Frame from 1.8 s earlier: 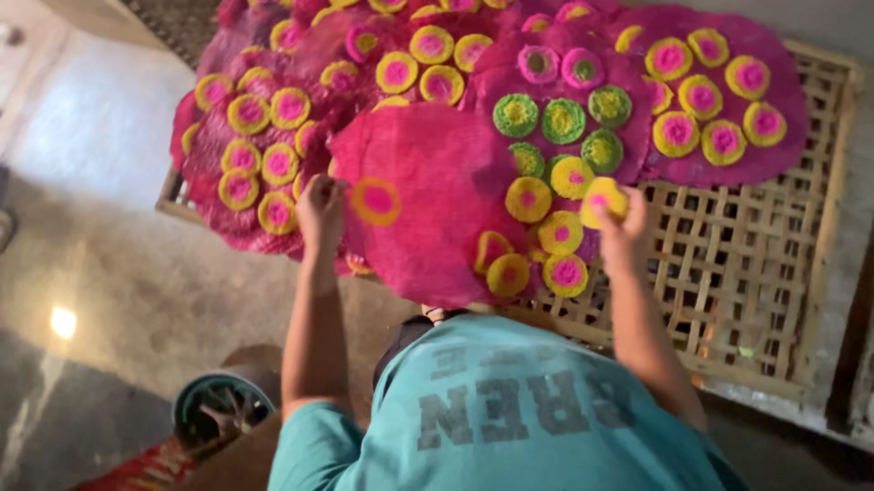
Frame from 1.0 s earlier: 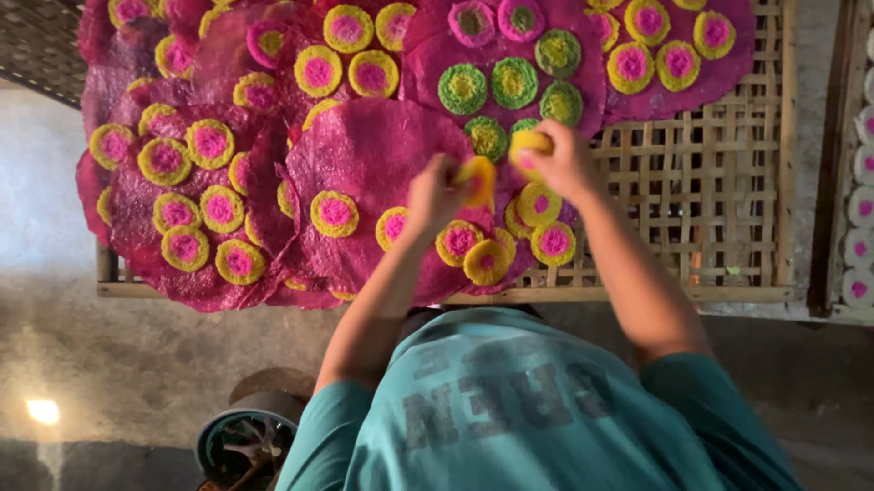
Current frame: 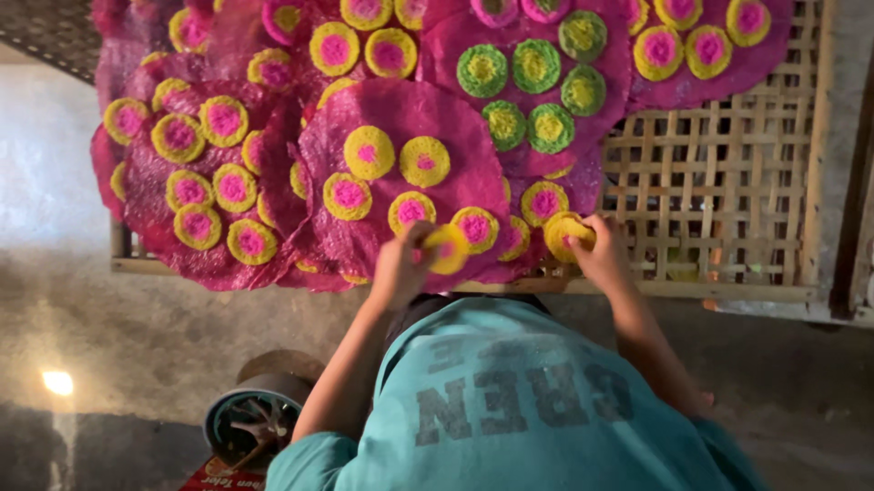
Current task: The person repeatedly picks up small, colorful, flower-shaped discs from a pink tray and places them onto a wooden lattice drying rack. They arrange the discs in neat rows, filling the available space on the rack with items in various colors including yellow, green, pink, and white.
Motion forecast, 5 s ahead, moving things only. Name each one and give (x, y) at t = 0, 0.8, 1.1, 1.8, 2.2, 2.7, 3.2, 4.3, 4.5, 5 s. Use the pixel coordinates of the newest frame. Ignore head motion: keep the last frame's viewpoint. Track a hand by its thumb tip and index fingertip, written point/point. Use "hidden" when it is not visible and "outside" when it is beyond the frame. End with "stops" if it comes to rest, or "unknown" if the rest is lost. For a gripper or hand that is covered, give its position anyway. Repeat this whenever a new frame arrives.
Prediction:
round pink mesh sheet: (402, 180) (380, 187) (393, 205) (498, 37) (480, 3) (362, 34) (340, 36) outside outside outside
yellow disc with pink center: (347, 196) (347, 196) (339, 206) (445, 21) outside (303, 33) (290, 32) outside outside outside
yellow disc with pink center: (411, 214) (411, 214) (399, 224) (503, 55) (477, 24) (366, 43) (351, 51) outside outside outside
yellow disc with pink center: (474, 229) (474, 229) (461, 238) (554, 92) (537, 46) (430, 66) (404, 68) outside outside outside
yellow disc with pink center: (367, 151) (367, 151) (356, 169) outside outside outside outside outside outside outside
yellow disc with pink center: (425, 161) (425, 161) (406, 174) (532, 5) outside outside outside outside outside outside
yellow disc with pink center: (567, 235) (455, 176) (445, 189) (570, 34) outside outside outside outside outside outside
yellow disc with pink center: (445, 250) (406, 235) (406, 248) (495, 93) (475, 65) (375, 79) (354, 86) outside outside outside
yellow disc with pink center: hidden (436, 196) (433, 211) (544, 52) (519, 12) (401, 23) (381, 30) outside outside outside
left hand: (442, 250)/(438, 229) (330, 203)/(303, 202) (313, 185)/(309, 178) (416, 27)/(396, 15) outside (291, 60)/(252, 45) (271, 43)/(262, 39) outside outside outside
right hand: (570, 236)/(582, 223) (470, 165)/(483, 155) (462, 159)/(470, 152) (583, 58)/(595, 56) outside (453, 16)/(463, 2) (433, 3)/(432, 2) outside outside outside

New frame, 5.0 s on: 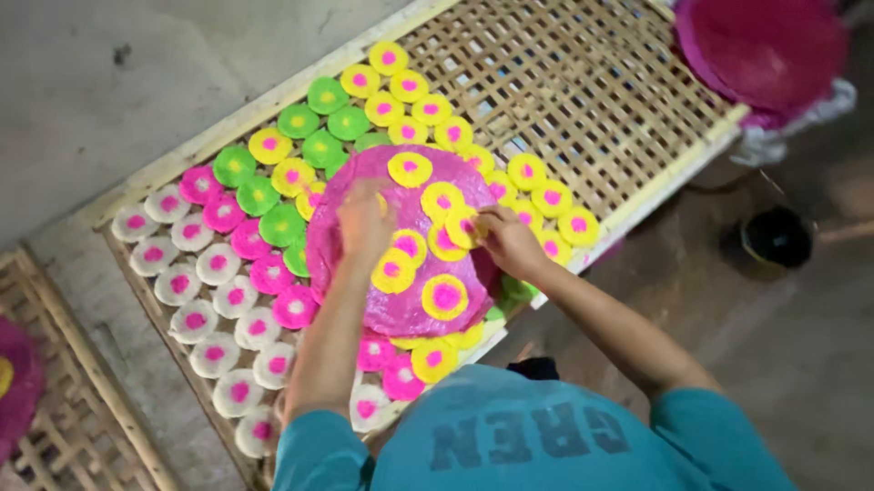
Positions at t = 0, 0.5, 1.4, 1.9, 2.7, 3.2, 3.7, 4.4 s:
yellow disc with pink center: (376, 205) (376, 205) (376, 205) (376, 205) (378, 176) (479, 84) (483, 48) outside
yellow disc with pink center: (410, 169) (410, 169) (410, 169) (425, 136) (491, 75) (496, 80) (501, 85) (501, 85)
yellow disc with pink center: (442, 200) (440, 185) (508, 74) (504, 83) (523, 99) stops
yellow disc with pink center: (466, 226) (543, 76) (569, 10) stops
yellow disc with pink center: (392, 270) (392, 270) (392, 270) (392, 270) (392, 270) (392, 270) (390, 259) (472, 191)
left hand: (388, 205)/(377, 182) (431, 199)/(413, 193) (467, 109)/(458, 104) (431, 128)/(413, 125) (367, 193)/(351, 192) (490, 117)/(467, 111) (405, 241)/(367, 234) (467, 164)/(450, 176)
right hand: (477, 244)/(475, 219) (502, 139)/(502, 124) (501, 90)/(493, 88) (496, 100)/(493, 84) (511, 92)/(487, 78) (476, 94)/(465, 92) (476, 76)/(471, 51) (458, 160)/(440, 177)

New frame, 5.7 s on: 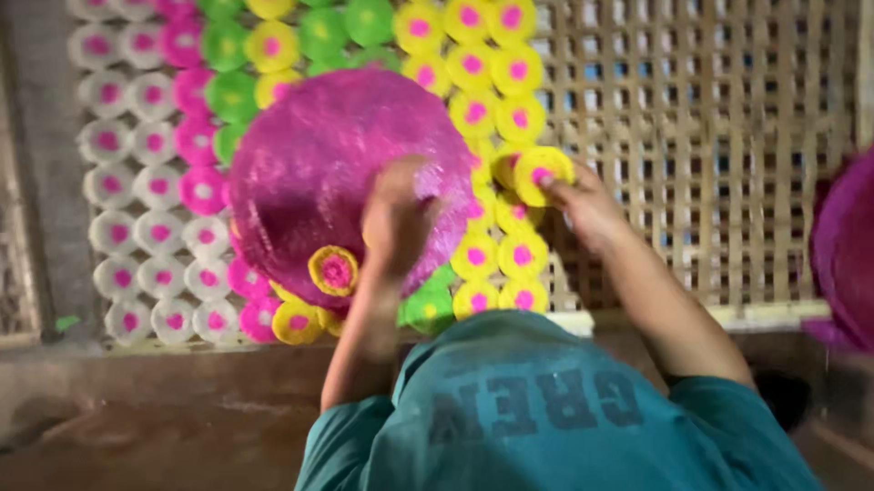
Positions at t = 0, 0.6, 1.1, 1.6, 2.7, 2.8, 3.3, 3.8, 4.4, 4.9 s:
round pink mesh sheet: (350, 184) (350, 184) (350, 184) (350, 184) (350, 184) (373, 190) (815, 224) outside outside outside
yellow disc with pink center: hidden (405, 252) (550, 316) (646, 323) hidden hidden (648, 340) stops
yellow disc with pink center: (333, 270) (333, 270) (333, 270) (353, 257) (593, 264) (599, 270) (602, 288) stops
yellow disc with pink center: (542, 175) (592, 329) (597, 331) (606, 339) stops
pink disc with green center: hidden hidden hidden hidden hidden hidden (404, 177) (405, 162) (623, 269) (651, 287)
green disc with yellow center: hidden hidden hidden hidden hidden hidden (405, 229) (405, 229) (407, 212) (429, 228)
left hand: (432, 208)/(421, 170) (388, 225)/(379, 202) (514, 266)/(504, 243) (335, 238)/(324, 211) (451, 218)/(447, 186) (448, 211)/(451, 187) (493, 231)/(493, 199) (397, 153)/(372, 143) (430, 210)/(403, 177) (436, 218)/(423, 209)
right hand: (538, 184)/(527, 171) (565, 305)/(571, 280) (563, 299)/(573, 271) (620, 295)/(617, 276) (572, 244)/(580, 214) (573, 244)/(588, 209) outside outside (595, 247)/(587, 229) (582, 247)/(573, 236)

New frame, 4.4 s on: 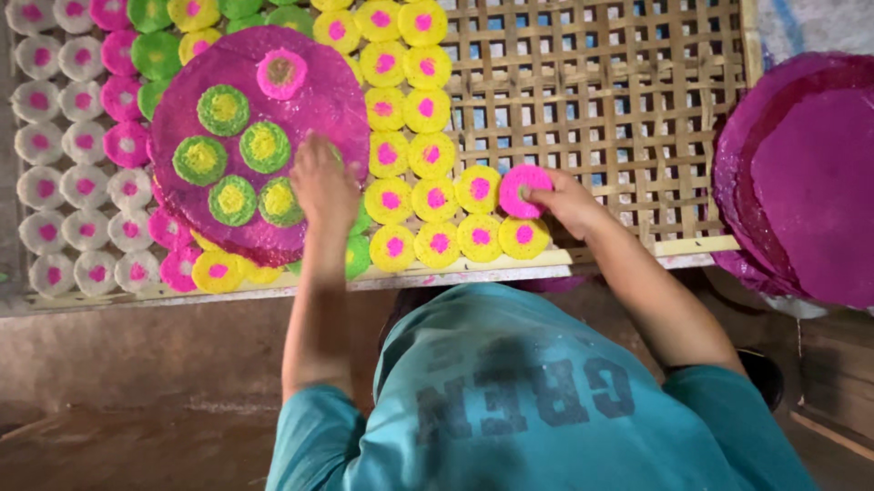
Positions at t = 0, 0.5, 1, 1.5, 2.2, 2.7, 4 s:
pink disc with green center: (281, 74) (281, 74) (297, 72) (369, 87) (479, 110) (485, 119) (485, 119)
green disc with yellow center: (325, 157) (344, 169) (482, 145) (486, 152) (493, 164) stops
green disc with yellow center: (265, 146) (265, 146) (265, 146) (265, 146) (289, 169) (468, 110) (481, 69)
green disc with yellow center: (223, 109) (223, 109) (223, 109) (223, 109) (223, 109) (223, 109) (483, 12)
green disc with yellow center: (199, 160) (199, 160) (199, 160) (199, 160) (199, 160) (199, 160) (225, 193)
left hand: (358, 163)/(326, 130) (360, 166)/(348, 160) (324, 93)/(289, 58) (352, 100)/(336, 79) (298, 172)/(277, 160) (316, 152)/(292, 135) (232, 209)/(206, 205)
right hand: (521, 190)/(515, 175) (502, 186)/(494, 177) (493, 145)/(493, 135) (463, 134)/(455, 126) (495, 119)/(503, 93) (488, 117)/(493, 102) (489, 54)/(493, 13)

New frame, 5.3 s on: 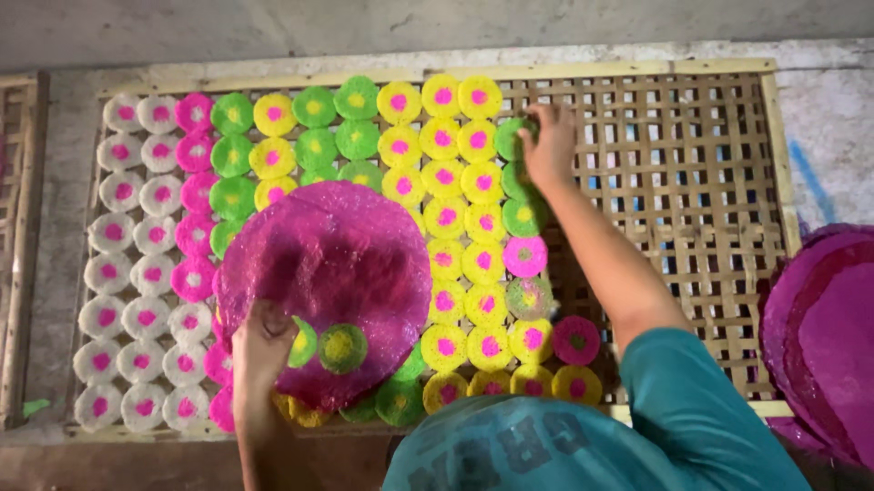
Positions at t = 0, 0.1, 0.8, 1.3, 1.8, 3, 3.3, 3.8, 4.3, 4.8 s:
round pink mesh sheet: (325, 291) (325, 291) (325, 291) (325, 291) (286, 300) (831, 402) (838, 383) stops
green disc with yellow center: (515, 138) (492, 165) stops
green disc with yellow center: (299, 341) (329, 310) (516, 110) (490, 137) stops
green disc with yellow center: (341, 348) (341, 348) (343, 363) (456, 303) (538, 292) (541, 335) stops
yellow disc with pink center: hidden hidden hidden hidden hidden (348, 363) (475, 429) (529, 280) (540, 307) (540, 307)
yellow disc with pink center: hidden hidden hidden hidden hidden (326, 274) (326, 274) (333, 249) (461, 298) (542, 223)
left hand: (289, 321)/(283, 314) (313, 285)/(310, 282) (350, 360)/(325, 347) (459, 320)/(436, 280) (389, 285)/(372, 248) (348, 292)/(343, 272) (473, 350)/(471, 318) (342, 243)/(326, 221) (464, 291)/(450, 264) (284, 237)/(265, 224)
right hand: (517, 136)/(521, 120) (473, 174)/(468, 174) (526, 113)/(537, 91) (468, 282)/(455, 275) (535, 279)/(539, 258) (851, 369)/outside (517, 312)/(489, 316) (540, 249)/(545, 236) (498, 257)/(480, 252) (546, 210)/(552, 192)

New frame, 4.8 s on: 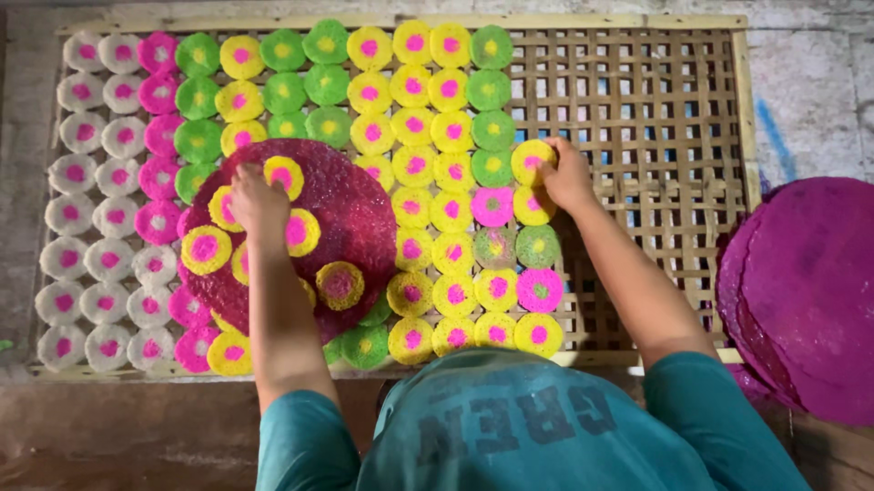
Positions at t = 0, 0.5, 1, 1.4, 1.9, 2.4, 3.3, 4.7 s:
yellow disc with pink center: (534, 162) (526, 184) stops
yellow disc with pink center: (281, 177) (478, 186) (536, 139) (523, 150) stops
yellow disc with pink center: (298, 232) (298, 232) (294, 240) (437, 204) (530, 110) (524, 109) (524, 109) hidden
yellow disc with pink center: (228, 207) (228, 207) (228, 207) (228, 207) (220, 222) (407, 172) (491, 75) hidden
left hand: (273, 184)/(252, 169) (415, 218)/(410, 194) (287, 237)/(273, 235) (421, 220)/(405, 208) (237, 229)/(194, 214) (399, 182)/(388, 164) (231, 269)/(188, 258) (342, 292)/(336, 275)
right hand: (537, 161)/(544, 143) (487, 177)/(478, 163) (536, 134)/(542, 111) (462, 185)/(446, 187) (533, 111)/(539, 102) (450, 142)/(430, 155) (690, 209)/(733, 193) (470, 318)/(447, 315)

